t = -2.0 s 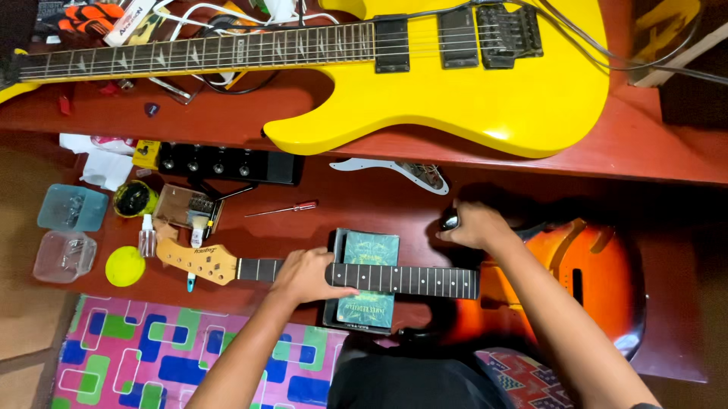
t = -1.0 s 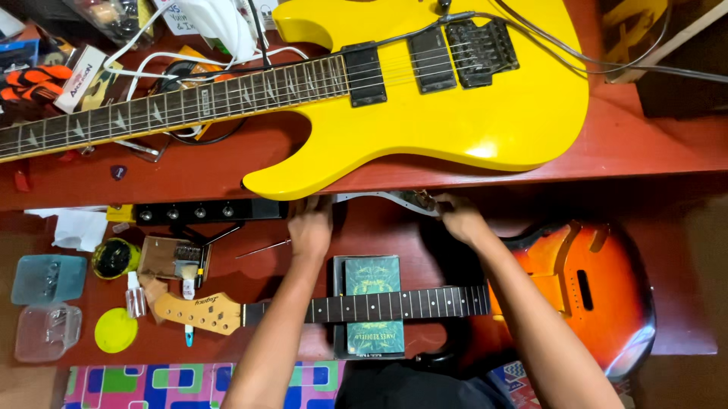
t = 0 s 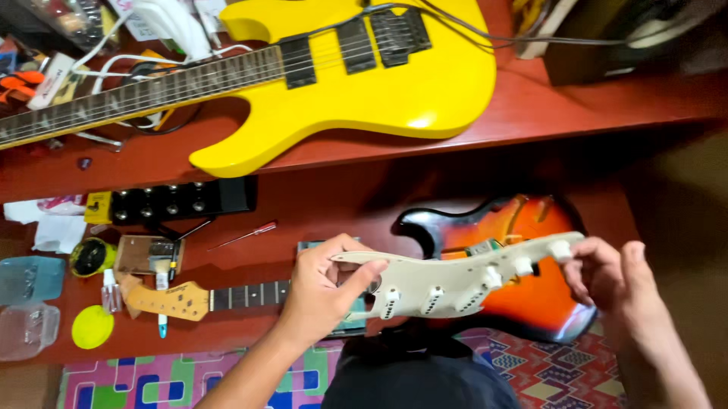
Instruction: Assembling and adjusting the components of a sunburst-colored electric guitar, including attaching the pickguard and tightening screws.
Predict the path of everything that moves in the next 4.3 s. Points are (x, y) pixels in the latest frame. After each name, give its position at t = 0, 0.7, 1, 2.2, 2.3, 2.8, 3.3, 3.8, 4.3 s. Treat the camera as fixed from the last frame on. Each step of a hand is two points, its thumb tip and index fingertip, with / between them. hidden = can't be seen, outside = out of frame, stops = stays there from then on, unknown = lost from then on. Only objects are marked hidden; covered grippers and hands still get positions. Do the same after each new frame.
white pickguard with pickups and knobs: (446, 282) (496, 250) (503, 247) (495, 249) (495, 249) (492, 250) (492, 250) (487, 247) (487, 247)
left hand: (383, 265)/(379, 265) (428, 218)/(422, 227) (436, 217)/(426, 221) (457, 220)/(455, 214) (458, 220)/(459, 216) (457, 224)/(466, 218) (457, 222)/(466, 217) (420, 222)/(424, 214) (421, 225)/(423, 215)
right hand: (638, 246)/(569, 259) (537, 283)/(530, 273) (540, 278)/(539, 275) (524, 230)/(516, 224) (528, 229)/(517, 225) (513, 220)/(513, 225) (521, 224)/(520, 225) (520, 239)/(526, 219) (509, 294)/(521, 267)

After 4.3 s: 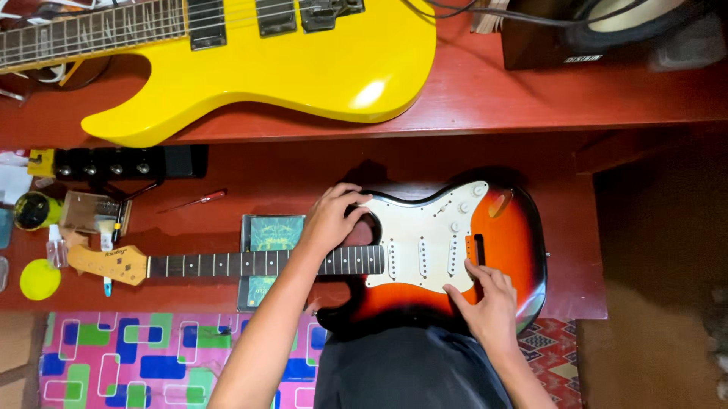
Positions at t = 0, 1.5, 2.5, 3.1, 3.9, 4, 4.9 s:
left hand: (366, 208)/(371, 198) (368, 294)/(367, 280) (376, 294)/(372, 289) (372, 293)/(369, 286) stops
right hand: (448, 289)/(467, 262) (458, 305)/(473, 281) (465, 305)/(480, 281) stops

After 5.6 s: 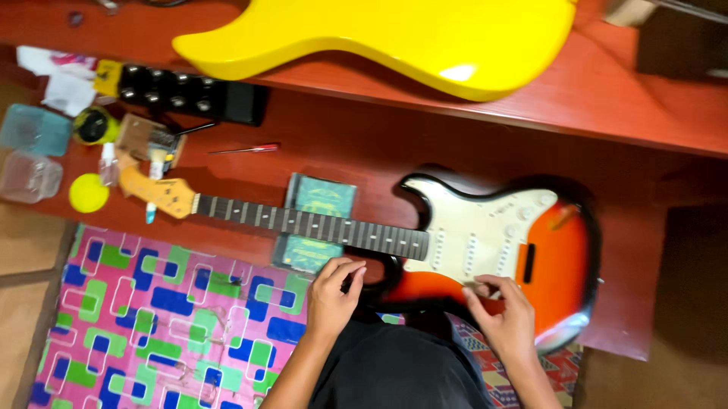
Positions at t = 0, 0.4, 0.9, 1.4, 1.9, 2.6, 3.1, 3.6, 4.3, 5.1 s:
left hand: (362, 270)/(364, 264) (231, 241)/(236, 238) (112, 226)/(109, 207) outside outside (2, 190)/(16, 181) (6, 190)/(13, 185) outside outside outside
right hand: (468, 293)/(477, 281) (273, 256)/(280, 250) (85, 236)/(91, 226) (3, 220)/outside (24, 183)/(23, 192) (29, 170)/(33, 168) (41, 172)/(44, 172) (47, 178)/(51, 177) outside outside

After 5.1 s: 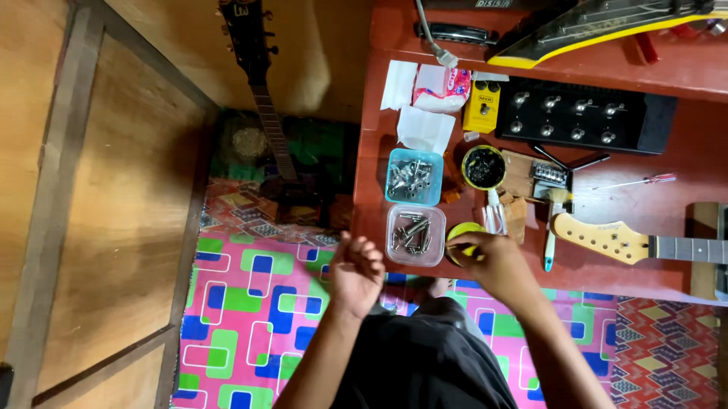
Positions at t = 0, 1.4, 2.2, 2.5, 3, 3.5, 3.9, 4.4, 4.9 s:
left hand: (343, 236)/(357, 244) (339, 246)/(348, 264) (341, 252)/(349, 263) (342, 252)/(352, 263) (337, 256)/(350, 267) (329, 253)/(353, 248) (331, 243)/(364, 228) (420, 231)/(447, 238) (652, 277)/(643, 301)
right hand: (452, 257)/(448, 244) (399, 244)/(401, 244) (405, 240)/(404, 238) (398, 253)/(405, 243) (397, 247)/(404, 248) (405, 246)/(407, 237) (412, 252)/(414, 243) (451, 286)/(441, 273) (685, 363)/(675, 325)

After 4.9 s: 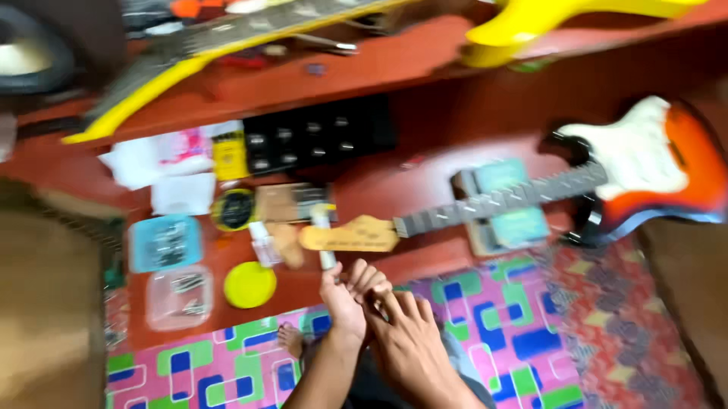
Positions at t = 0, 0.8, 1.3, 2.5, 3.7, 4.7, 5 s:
red-handled screwdriver: (407, 164) (407, 164) (407, 164) (407, 164) (400, 170) (473, 163) (472, 169)
left hand: (342, 264)/(347, 288) (518, 164)/(502, 174) (506, 180)/(511, 172) (509, 174)/(513, 166) (411, 171)/(407, 167) (472, 166)/(473, 152) (474, 174)/(473, 161)
right hand: (372, 338)/(361, 302) (600, 223)/(585, 217) (588, 201)/(574, 197) (506, 179)/(499, 172) (509, 181)/(504, 179) (516, 185)/(511, 180) (514, 186)/(505, 181)

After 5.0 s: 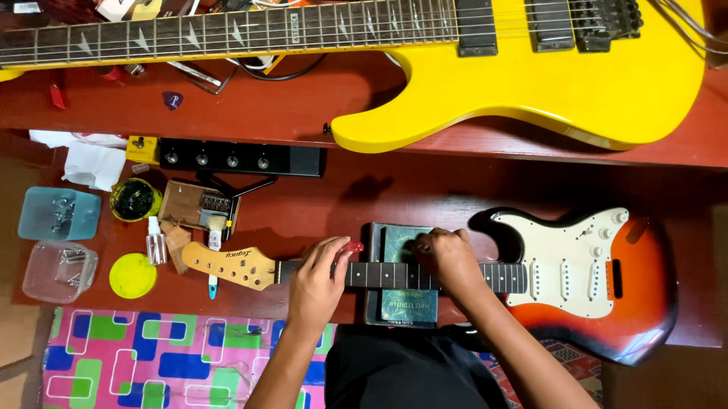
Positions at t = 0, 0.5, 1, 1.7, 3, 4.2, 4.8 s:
red-handled screwdriver: (346, 248) (346, 248) (340, 249) (460, 255) (638, 341) (704, 325) (704, 327)
small pickguard screw: hidden hidden hidden hidden (616, 307) (638, 308) (637, 311)
left hand: (348, 253)/(349, 240) (350, 251)/(351, 239) (346, 252)/(346, 240) (451, 261)/(452, 246) (615, 345)/(623, 329) (629, 310)/(630, 307) (626, 310)/(628, 307)
right hand: (425, 260)/(418, 251) (433, 260)/(418, 256) (429, 261)/(416, 253) (624, 310)/(617, 313) (618, 307)/(621, 311) (699, 326)/(678, 318) (697, 328)/(679, 321)

